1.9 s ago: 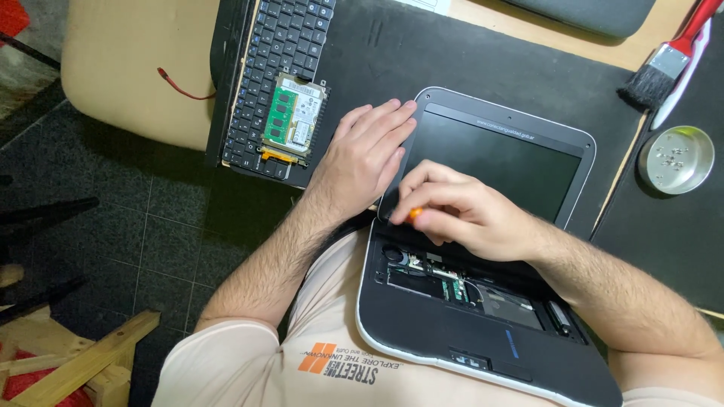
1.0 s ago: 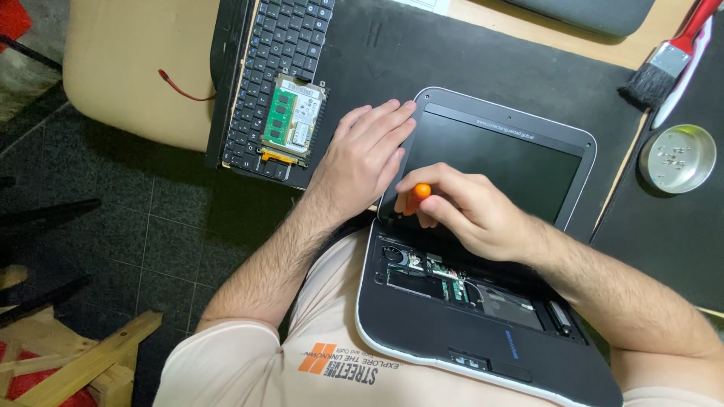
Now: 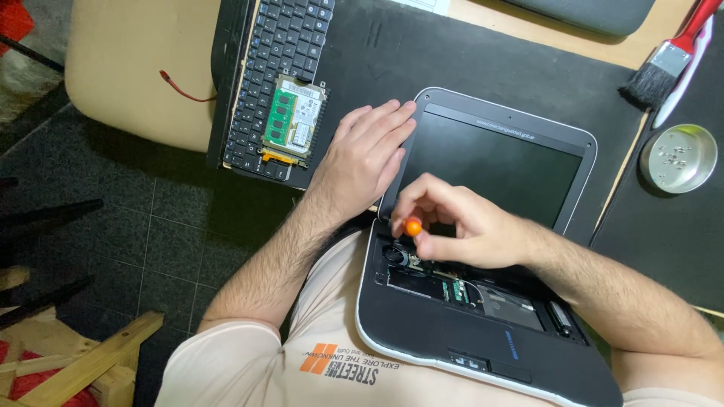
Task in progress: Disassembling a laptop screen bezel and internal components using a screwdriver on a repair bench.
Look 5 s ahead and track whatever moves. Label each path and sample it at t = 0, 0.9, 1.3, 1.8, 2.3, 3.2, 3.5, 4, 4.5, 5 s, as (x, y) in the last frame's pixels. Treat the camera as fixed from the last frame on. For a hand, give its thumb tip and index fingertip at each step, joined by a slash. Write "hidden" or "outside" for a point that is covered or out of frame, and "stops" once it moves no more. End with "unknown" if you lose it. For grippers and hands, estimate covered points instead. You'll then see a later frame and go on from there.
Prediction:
orange-handled screwdriver: (411, 226) (405, 220) (417, 198) (606, 164) outside outside (697, 201) (668, 189) (593, 112) (494, 39)
open black and white laptop: (475, 260) (474, 258) (474, 257) (472, 248) (470, 245) (466, 242) (464, 243) (463, 245) stops
right hand: (412, 248)/(395, 220) (404, 229)/(390, 216) (433, 193)/(399, 198) (689, 153)/(635, 139) outside outside (670, 175)/(657, 177) (649, 176)/(640, 173) (583, 112)/(557, 114) (482, 42)/(478, 29)

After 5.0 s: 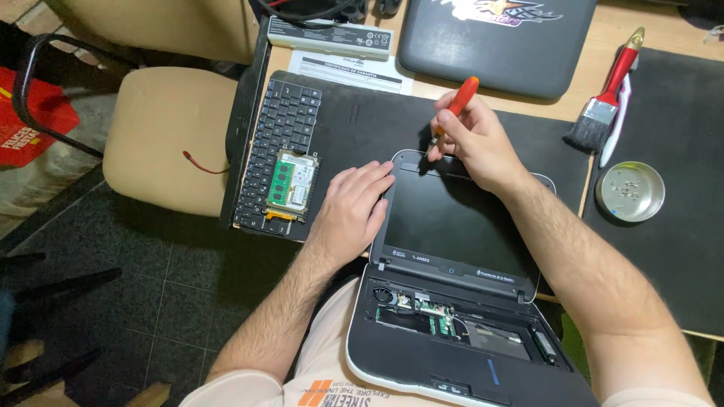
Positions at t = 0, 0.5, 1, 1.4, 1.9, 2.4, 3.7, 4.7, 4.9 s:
orange-handled screwdriver: (451, 111) (575, 149) (627, 252) (616, 251) (621, 245) (621, 253) (622, 244) (615, 230) (621, 202)
left hand: (386, 200)/(394, 177) (382, 201)/(391, 170) (397, 219)/(391, 174) (378, 211)/(370, 175) (368, 196)/(372, 165) (379, 202)/(388, 165) (381, 200)/(394, 165) (376, 193)/(393, 166) (375, 192)/(395, 167)
right hand: (441, 114)/(438, 104) (565, 137)/(564, 161) (638, 235)/(608, 257) (617, 239)/(594, 258) (569, 240)/(595, 248) (565, 242)/(597, 251) (580, 240)/(597, 249) (598, 226)/(593, 235) (604, 197)/(586, 212)

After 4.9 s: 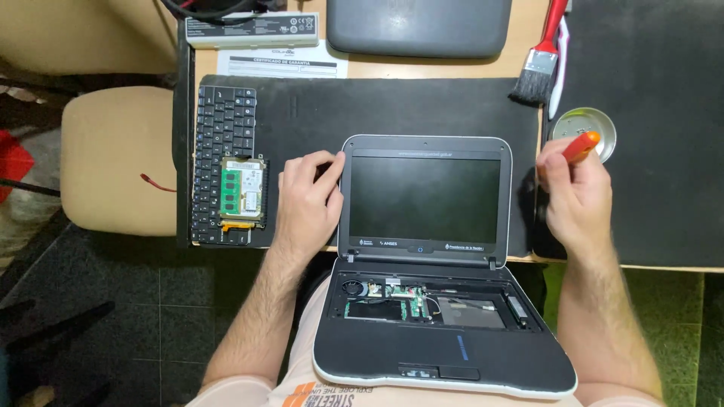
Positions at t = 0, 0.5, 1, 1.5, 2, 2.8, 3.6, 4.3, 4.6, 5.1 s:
orange-handled screwdriver: (571, 151) (550, 125) (546, 126) (533, 128) (533, 100) (425, 99) (358, 100) (348, 117) (343, 126) (340, 109)
left hand: (329, 184)/(343, 154) (340, 176)/(345, 154) stops
right hand: (554, 150)/(541, 167) (528, 125)/(561, 110) (519, 130)/(570, 87) (508, 136)/(547, 105) (508, 128)/(545, 55) (404, 134)/(423, 46) (345, 129)/(348, 52) (350, 137)/(332, 78) (352, 138)/(320, 101) (347, 135)/(316, 71)

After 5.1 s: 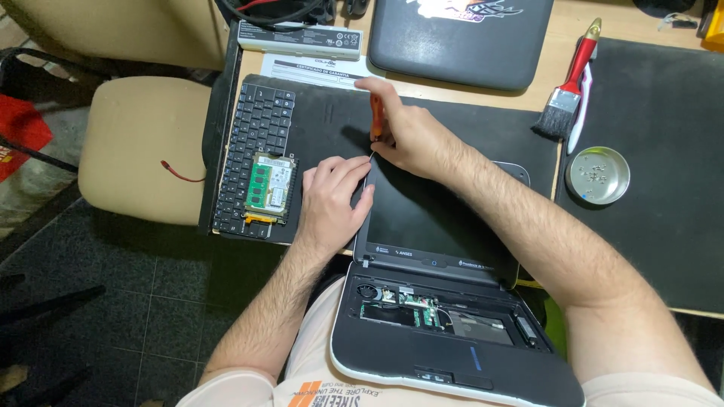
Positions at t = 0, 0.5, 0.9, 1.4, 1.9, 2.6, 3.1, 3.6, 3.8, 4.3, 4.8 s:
orange-handled screwdriver: (376, 122) (377, 120) (382, 112) (442, 113) (449, 118) (444, 114) (499, 124) (499, 129) (482, 138) (500, 116) (472, 108)
left hand: (371, 185)/(370, 167) (369, 185)/(369, 165) (369, 187)/(370, 165) (377, 184)/(375, 157) (394, 163)/(394, 148) (402, 171)/(396, 147) (401, 170)/(397, 148) (400, 171)/(397, 148) (401, 171)/(396, 152) (404, 174)/(396, 151) (427, 173)/(414, 152)
right hand: (378, 147)/(360, 85) (381, 149)/(360, 82) (374, 140)/(368, 64) (421, 144)/(444, 70) (426, 144)/(451, 75) (423, 145)/(444, 74) (473, 150)/(509, 79) (474, 154)/(508, 87) (471, 160)/(485, 105) (479, 140)/(521, 61) (467, 149)/(459, 124)

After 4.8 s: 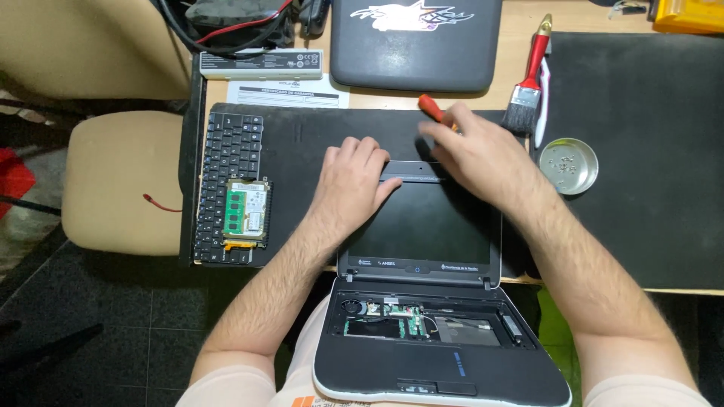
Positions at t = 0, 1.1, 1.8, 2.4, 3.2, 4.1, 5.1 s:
left hand: (400, 179)/(386, 160) (422, 180)/(377, 165) (413, 179)/(376, 164) (406, 191)/(365, 163) (386, 187)/(357, 165) (348, 216)/(343, 206) (346, 223)/(340, 210)
right hand: (436, 153)/(424, 129) (425, 192)/(469, 171) (428, 191)/(482, 170) (458, 197)/(494, 167) (477, 198)/(504, 173) (496, 205)/(511, 190) (493, 219)/(515, 205)

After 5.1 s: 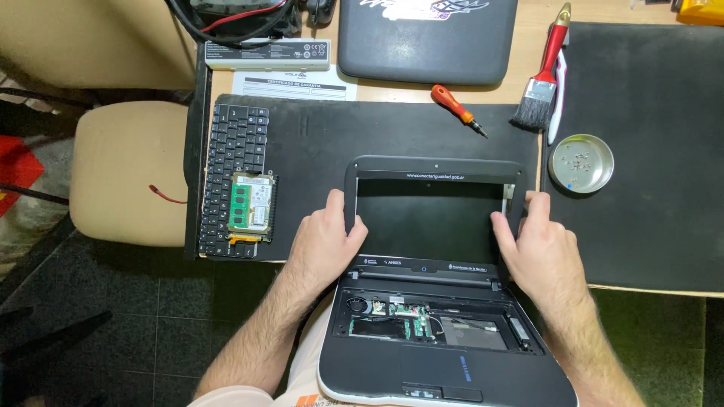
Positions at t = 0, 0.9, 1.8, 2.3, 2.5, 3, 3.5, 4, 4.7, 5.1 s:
black screen bezel: (430, 220) (436, 224) (431, 185) (439, 267) (429, 254) (449, 263) (340, 132) (257, 165) (247, 177) (245, 177)
left hand: (352, 219)/(346, 205) (352, 268)/(350, 244) (346, 226)/(351, 209) (345, 211)/(342, 216) (359, 209)/(347, 216) (351, 208)/(350, 205) (344, 256)/(329, 243) (287, 254)/(297, 250) (280, 254)/(294, 268) (307, 275)/(293, 284)
right hand: (502, 217)/(525, 203) (499, 280)/(513, 266) (511, 241)/(517, 217) (515, 230)/(525, 233) (520, 214)/(526, 229) (521, 210)/(531, 213) (444, 137)/(448, 111) (321, 140)/(322, 117) (309, 148)/(315, 110) (355, 179)/(350, 159)

